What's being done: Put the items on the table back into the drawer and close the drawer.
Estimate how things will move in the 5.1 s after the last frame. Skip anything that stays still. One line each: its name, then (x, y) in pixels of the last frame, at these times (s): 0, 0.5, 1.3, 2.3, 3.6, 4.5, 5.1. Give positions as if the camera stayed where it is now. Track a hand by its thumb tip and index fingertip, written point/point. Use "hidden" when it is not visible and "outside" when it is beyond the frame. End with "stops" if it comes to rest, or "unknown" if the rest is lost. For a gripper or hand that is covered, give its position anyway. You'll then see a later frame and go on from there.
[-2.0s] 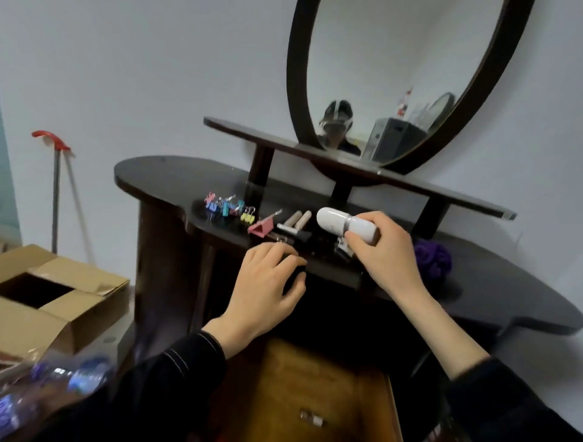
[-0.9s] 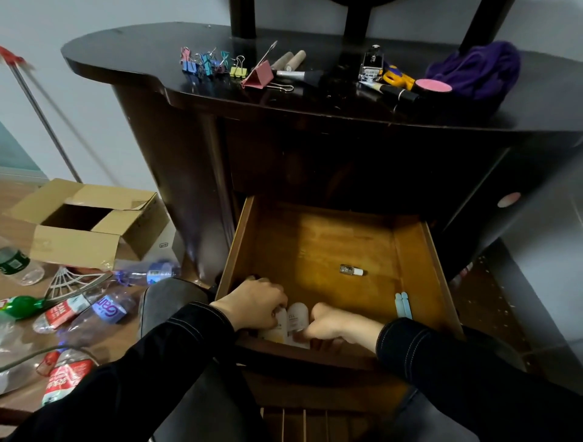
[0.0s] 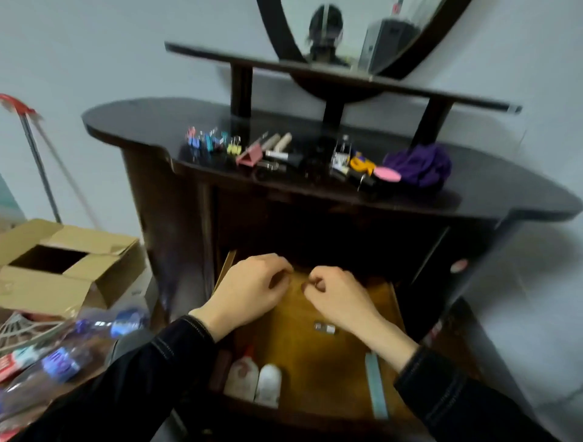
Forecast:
orange and blue scissors: (361, 163) (361, 163) (399, 119) (357, 356) (359, 351) (359, 356) (359, 355)
shiny metal stapler: (342, 152) (342, 142) (346, 116) (318, 330) (353, 386) (359, 402) (357, 402)
left hand: (288, 275)/(293, 271) (340, 141)/(340, 133) (336, 120)/(339, 116) (315, 340)/(311, 327) (352, 383)/(343, 358) (370, 398)/(347, 370) (367, 400)/(345, 369)
right hand: (302, 285)/(310, 293) (372, 148)/(368, 147) (399, 125)/(401, 113) (350, 328)/(341, 328) (360, 327)/(353, 326) (356, 330)/(349, 326) (355, 330)/(350, 327)

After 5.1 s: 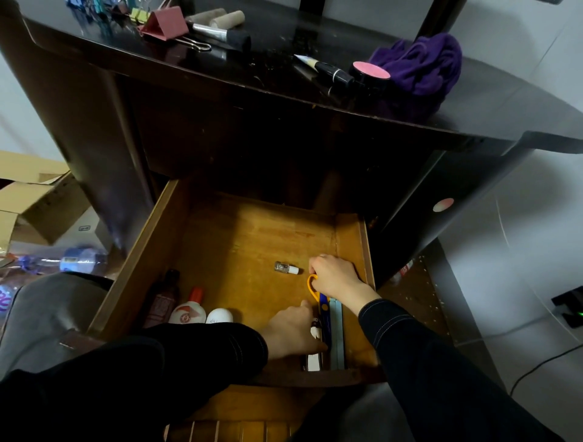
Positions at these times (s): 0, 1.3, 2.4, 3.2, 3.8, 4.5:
orange and blue scissors: (322, 299) hidden hidden (301, 313) stops
beige cosmetic stick: (227, 20) (222, 21) outside (265, 274) (262, 300) (278, 335)
beige cosmetic stick: (206, 17) (201, 13) outside (267, 295) (290, 309) (292, 344)
black and silver makeup brush: (217, 33) (217, 33) (247, 21) (295, 242) (295, 265) (287, 297)
small tube with black cap: (323, 69) (295, 53) (263, 13) (315, 251) (311, 267) (299, 293)
left hand: (324, 343)/(305, 312) (244, 11)/outside outside (275, 290)/(293, 277) (270, 295)/(273, 298) (288, 331)/(277, 323)
right hand: (320, 273)/(314, 270) (300, 50)/(302, 43) (255, 20)/(272, 39) (294, 255)/(299, 260) (296, 281)/(307, 282) (298, 313)/(307, 307)

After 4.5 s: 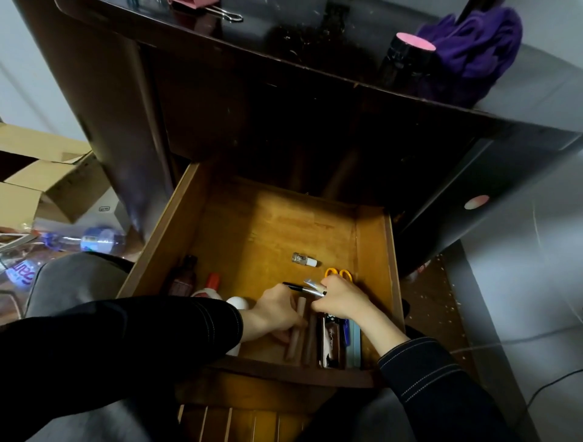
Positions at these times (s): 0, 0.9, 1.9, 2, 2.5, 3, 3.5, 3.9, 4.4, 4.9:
beige cosmetic stick: (296, 328) (302, 339) (302, 339) (302, 339) (302, 339) (302, 339) (302, 339) (302, 339) hidden hidden
black and silver makeup brush: (306, 290) (294, 290) (293, 336) (293, 336) (293, 336) (293, 336) (293, 336) (293, 336) hidden hidden
small tube with black cap: (317, 286) (310, 266) (295, 276) (291, 279) (286, 303) (286, 329) (286, 343) (288, 335) hidden hidden
left hand: (304, 324)/(294, 316) (287, 294)/(282, 297) (268, 302)/(272, 307) (263, 299)/(268, 304) (262, 291)/(267, 293) (266, 301)/(267, 305) (264, 303)/(266, 309) (271, 257)/(273, 265) outside outside
right hand: (315, 307)/(325, 301) (305, 282)/(300, 280) (303, 277)/(293, 278) (296, 278)/(293, 273) (274, 286)/(291, 291) (281, 301)/(293, 289) (278, 327)/(290, 306) (296, 276)/(301, 276) (252, 7)/(247, 5) outside

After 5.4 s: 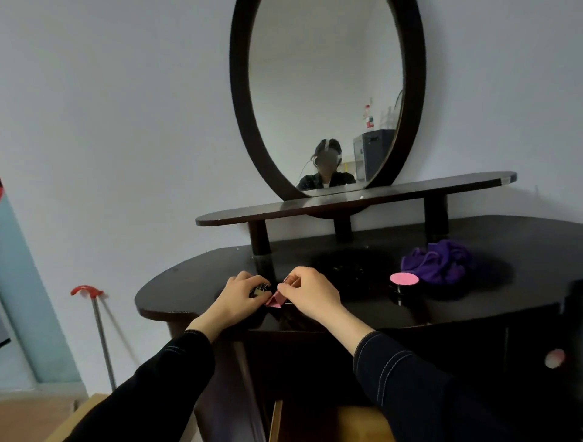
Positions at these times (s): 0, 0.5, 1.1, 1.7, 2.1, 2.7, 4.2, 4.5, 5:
large pink binder clip: (276, 299) (303, 293) (333, 283) (335, 281) (334, 284) (332, 289) hidden hidden hidden
bunch of small colorful binder clips: (261, 291) (281, 290) (298, 289) (301, 280) (279, 276) (315, 342) outside outside outside
small pink binder clip: hidden hidden hidden hidden (276, 266) (306, 327) outside outside outside
left hand: (268, 293)/(269, 285) (289, 294)/(291, 286) (313, 292)/(305, 290) (308, 283)/(301, 287) (276, 260)/(277, 262) (315, 310)/(322, 328) outside outside outside
right hand: (280, 282)/(285, 286) (301, 276)/(304, 275) (343, 263)/(346, 250) (347, 263)/(343, 263) (303, 288)/(303, 279) (311, 352)/(314, 341) outside outside outside

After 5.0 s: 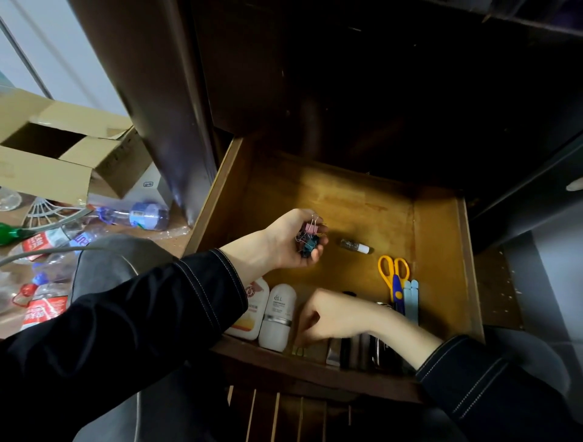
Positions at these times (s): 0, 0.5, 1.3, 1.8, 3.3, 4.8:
small pink binder clip: (312, 228) (320, 236) (326, 271) (316, 347) (313, 355) (313, 355)
left hand: (320, 225)/(326, 233) (329, 229)/(335, 241) (318, 225)/(323, 237) (320, 229)/(327, 238) (312, 226)/(324, 236) (310, 226)/(314, 228)
right hand: (296, 337)/(310, 338) (332, 230)/(331, 228) (327, 262)/(325, 270) (322, 328)/(322, 334) (330, 244)/(335, 260) (340, 249)/(341, 258)

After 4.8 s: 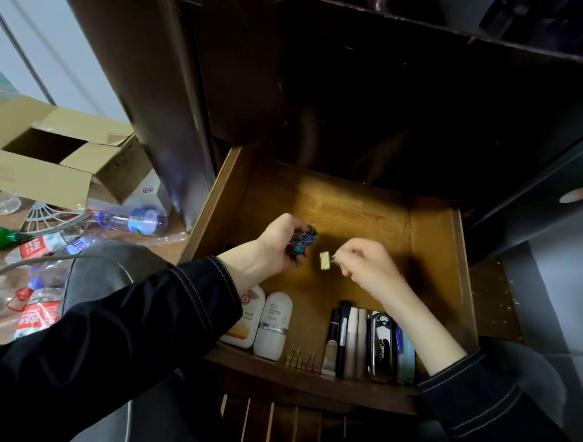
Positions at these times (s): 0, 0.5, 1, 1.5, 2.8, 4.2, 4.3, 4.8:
bunch of small colorful binder clips: (302, 241) (305, 242) (305, 243) (307, 247) (307, 247) (309, 263) (310, 262) (305, 258)
small yellow binder clip: (325, 261) (296, 343) (295, 349) stops
left hand: (306, 234)/(311, 236) (308, 235)/(314, 238) (309, 236)/(314, 240) (312, 239)/(316, 243) (317, 240)/(322, 244) (326, 250)/(328, 259) (328, 254)/(334, 261) (317, 249)/(324, 255)
right hand: (336, 257)/(337, 266) (305, 335)/(313, 333) (304, 336)/(316, 335) (336, 252)/(331, 262) (316, 339)/(304, 328) (335, 254)/(333, 255) (339, 252)/(336, 252) (338, 246)/(335, 244)

